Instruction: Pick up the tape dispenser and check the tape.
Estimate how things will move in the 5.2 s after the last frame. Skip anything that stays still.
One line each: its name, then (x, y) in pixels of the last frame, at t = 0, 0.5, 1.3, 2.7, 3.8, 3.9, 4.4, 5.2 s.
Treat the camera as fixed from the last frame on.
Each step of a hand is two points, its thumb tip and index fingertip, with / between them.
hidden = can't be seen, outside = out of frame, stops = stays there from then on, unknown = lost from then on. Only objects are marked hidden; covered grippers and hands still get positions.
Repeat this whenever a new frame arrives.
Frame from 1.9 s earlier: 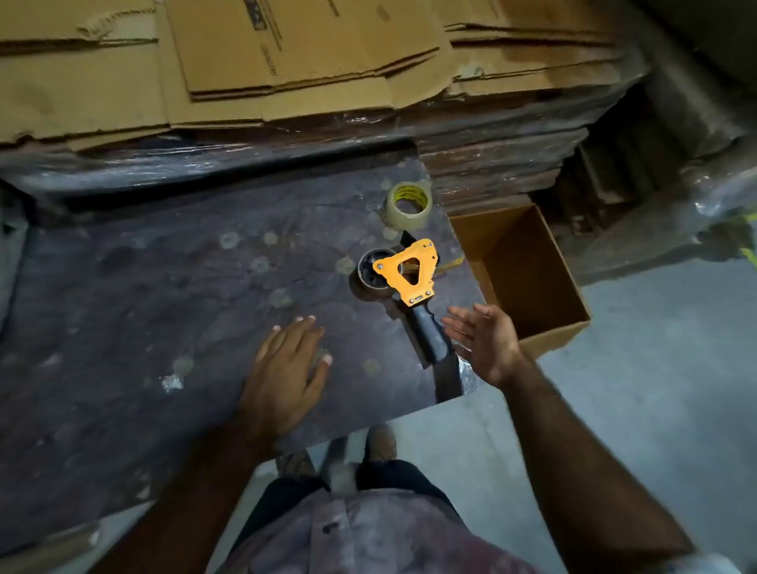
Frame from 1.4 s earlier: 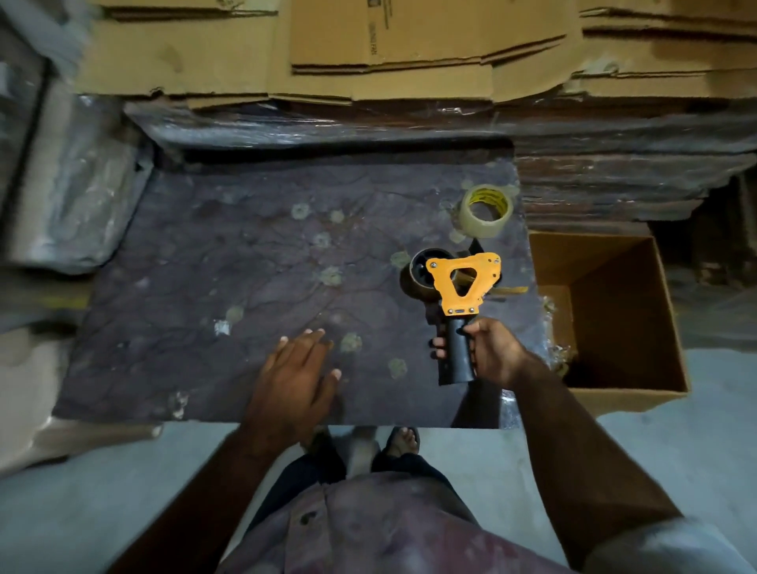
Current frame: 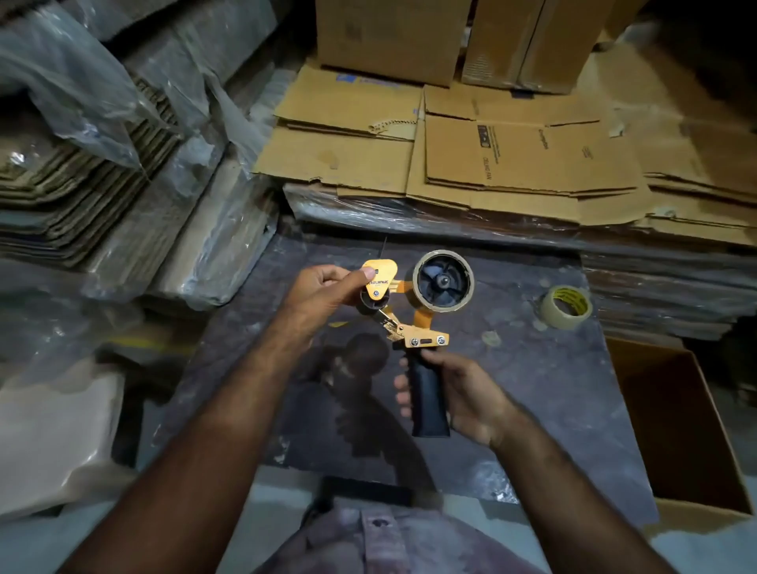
orange and black tape dispenser: (418, 330) (388, 332) (457, 263) (517, 278) (498, 268) (498, 268) (483, 286) (491, 306)
brown tape roll: (442, 282) (401, 284) (476, 224) (545, 229) (529, 221) (530, 219) (526, 214) (538, 244)
left hand: (370, 269)/(363, 288) (347, 268)/(352, 290) (411, 241)/(397, 225) (488, 265)/(485, 243) (451, 291)/(444, 272) (440, 287)/(444, 269) (547, 235)/(517, 170) (530, 284)/(573, 221)
right hand: (418, 357)/(398, 369) (368, 357)/(369, 370) (449, 277)/(443, 291) (497, 296)/(499, 311) (483, 289)/(483, 303) (481, 292)/(482, 307) (473, 312)/(470, 326) (473, 327)/(472, 343)

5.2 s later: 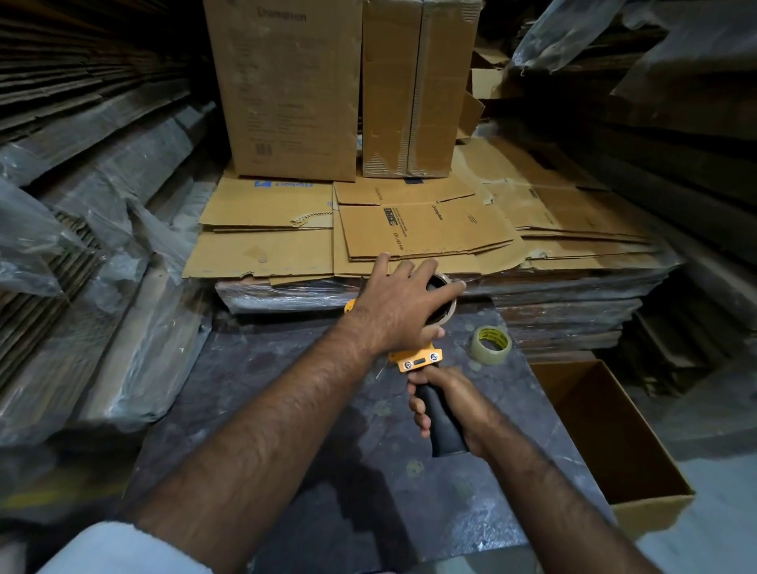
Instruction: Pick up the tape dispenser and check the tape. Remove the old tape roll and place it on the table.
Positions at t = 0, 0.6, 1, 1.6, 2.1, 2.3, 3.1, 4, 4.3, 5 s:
orange and black tape dispenser: (419, 357) (453, 369) (469, 384) (447, 415) (434, 437) (430, 442) (429, 443) (433, 454) stops
brown tape roll: (439, 301) (438, 322) (431, 371) (454, 374) (451, 402) (444, 404) (442, 404) (445, 412) (449, 397) (433, 338)
left hand: (443, 332)/(461, 278) (386, 308)/(390, 283) (402, 388)/(397, 372) (408, 387)/(393, 375) (402, 440)/(385, 431) (399, 448)/(380, 441) (438, 382)/(429, 372) (439, 399)/(428, 396) (445, 380)/(429, 381) (405, 334)/(398, 340)
right hand: (408, 379)/(410, 393) (454, 394)/(452, 399) (470, 421)/(486, 414) (470, 431)/(450, 445) (456, 450)/(433, 459) (449, 458)/(429, 466) (452, 403)/(457, 409) (454, 417)/(468, 417) (448, 398)/(465, 384) (431, 352)/(444, 320)

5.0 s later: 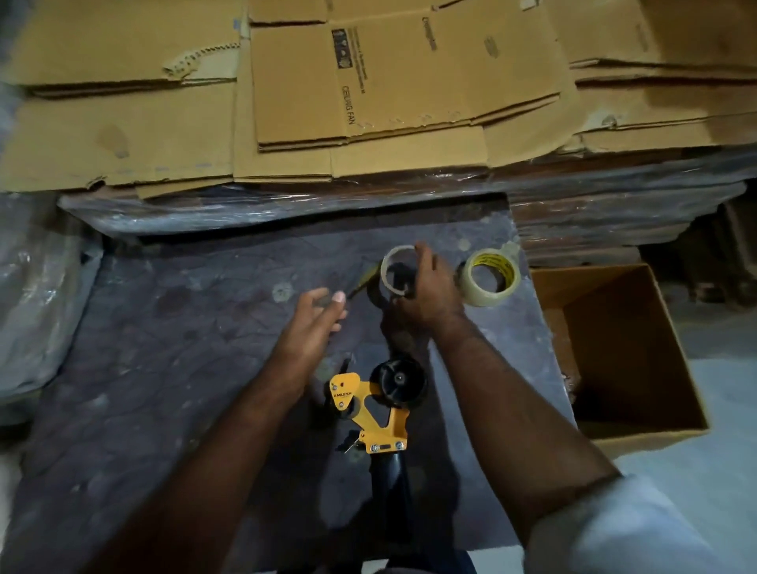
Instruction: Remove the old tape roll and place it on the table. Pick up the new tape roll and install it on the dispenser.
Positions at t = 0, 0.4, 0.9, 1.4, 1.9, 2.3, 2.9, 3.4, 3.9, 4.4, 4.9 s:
brown tape roll: (400, 275) (407, 261) stops
clear tape roll with yellow core: (487, 277) (487, 277) (487, 274) (398, 352) (297, 426) (345, 495) (394, 411) (397, 385) (397, 376) (404, 389) (402, 389)
left hand: (336, 294)/(335, 293) (341, 302)/(352, 307) (387, 315)/(403, 327) (392, 341)/(359, 306) (260, 421)/(245, 416) (299, 484)/(287, 479) (339, 451)/(334, 434) (390, 419)/(358, 347) (399, 413)/(372, 343) (397, 416)/(379, 361) (393, 413)/(379, 356)
right hand: (395, 297)/(421, 244) (404, 290)/(431, 230) (475, 302)/(475, 289) (410, 377)/(401, 361) (277, 454)/(298, 432) (343, 531)/(377, 522) (381, 470)/(404, 361) (392, 432)/(401, 346) (407, 408)/(396, 332) (416, 417)/(404, 347) (412, 423)/(409, 349)

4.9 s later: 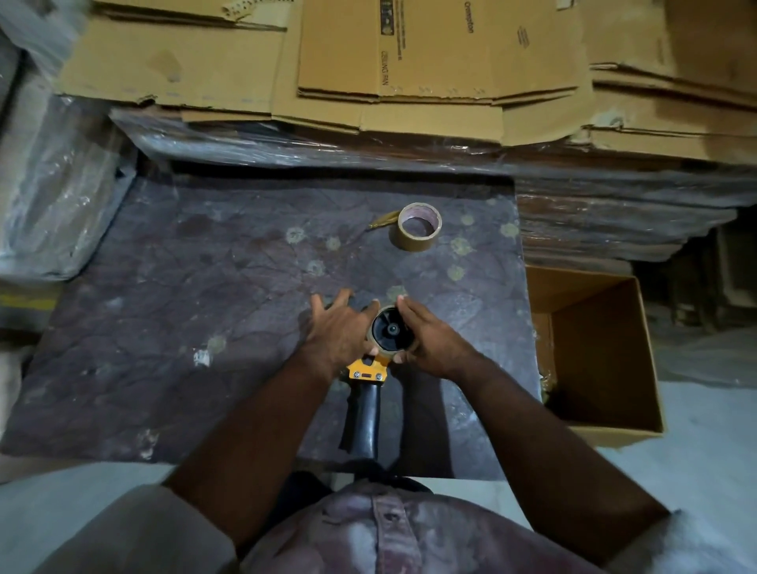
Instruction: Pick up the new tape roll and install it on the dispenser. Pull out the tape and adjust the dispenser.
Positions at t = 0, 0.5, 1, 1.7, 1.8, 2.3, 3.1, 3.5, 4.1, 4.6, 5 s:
orange and black tape dispenser: (369, 368) (363, 364) (364, 366) (365, 359) (371, 347) (378, 303) (374, 308) (406, 287) (390, 288) (351, 288) (344, 314)
clear tape roll with yellow core: (392, 329) (388, 331) (388, 331) (398, 322) (407, 308) (410, 243) (405, 252) (440, 239) (422, 245) (398, 233) (402, 259)
left hand: (381, 346)/(376, 298) (324, 356)/(332, 315) (304, 390)/(329, 353) (304, 370)/(318, 334) (310, 349)/(320, 316) (376, 274)/(367, 247) (352, 285)/(345, 284) (330, 277)/(325, 277) (296, 220)/(301, 218) (250, 210)/(259, 210) (236, 255)/(244, 252)
right hand: (395, 359)/(403, 298) (444, 346)/(412, 347) (402, 384)/(369, 403) (374, 384)/(354, 388) (379, 371)/(356, 376) (387, 329)/(358, 341) (380, 331)/(357, 350) (403, 309)/(389, 324) (386, 316)/(377, 335) (349, 317)/(336, 338) (335, 340)/(319, 359)

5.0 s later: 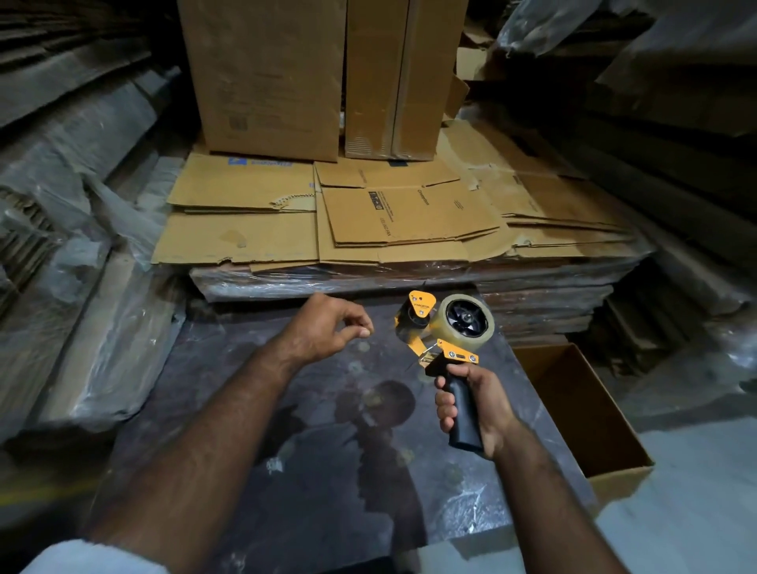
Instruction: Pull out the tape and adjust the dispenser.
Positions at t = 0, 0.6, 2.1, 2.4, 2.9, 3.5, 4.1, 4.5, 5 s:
orange and black tape dispenser: (448, 353) (429, 369) (495, 354) (461, 351) (441, 348) (431, 350) (440, 350) (423, 357) (421, 357)
clear tape roll with yellow core: (461, 322) (438, 332) (520, 332) (479, 320) (461, 315) (448, 317) (452, 318) (430, 316) (428, 318)
left hand: (367, 333)/(372, 330) (377, 306)/(372, 301) (322, 321)/(324, 320) (393, 340)/(388, 331) (389, 347)/(386, 348) (391, 352)/(397, 331) (370, 340)/(367, 339) (360, 310)/(358, 305) (354, 318)/(366, 312)
right hand: (445, 373)/(440, 385) (431, 392)/(428, 408) (489, 370)/(486, 381) (456, 371)/(454, 384) (438, 369)/(436, 384) (426, 370)/(425, 385) (437, 368)/(434, 382) (423, 376)/(422, 392) (423, 378)/(420, 393)

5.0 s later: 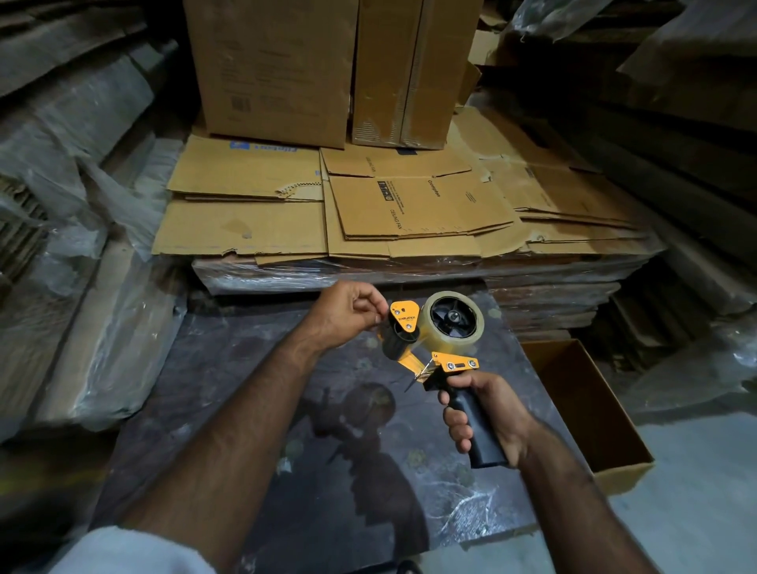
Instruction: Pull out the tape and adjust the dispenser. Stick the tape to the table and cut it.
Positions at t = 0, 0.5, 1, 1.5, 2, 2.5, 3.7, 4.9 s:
orange and black tape dispenser: (445, 363) (441, 353) (441, 362) (469, 384) (495, 389) (491, 412) (539, 421) (555, 506)
clear tape roll with yellow core: (451, 322) (450, 314) (447, 323) (480, 335) (460, 355) (441, 398) (557, 379) (536, 486)
left hand: (372, 320)/(385, 314) (419, 371)/(390, 301) (398, 354)/(386, 315) (363, 328)/(360, 326) (411, 368)/(409, 373) (478, 382)/(455, 381) (443, 390)/(468, 434) (495, 432)/(499, 421)
right hand: (446, 386)/(444, 402) (441, 371)/(439, 388) (441, 384)/(440, 401) (482, 409)/(459, 425) (484, 431)/(498, 417) (497, 454)/(510, 429) (550, 466)/(537, 459) (569, 564)/(560, 543)

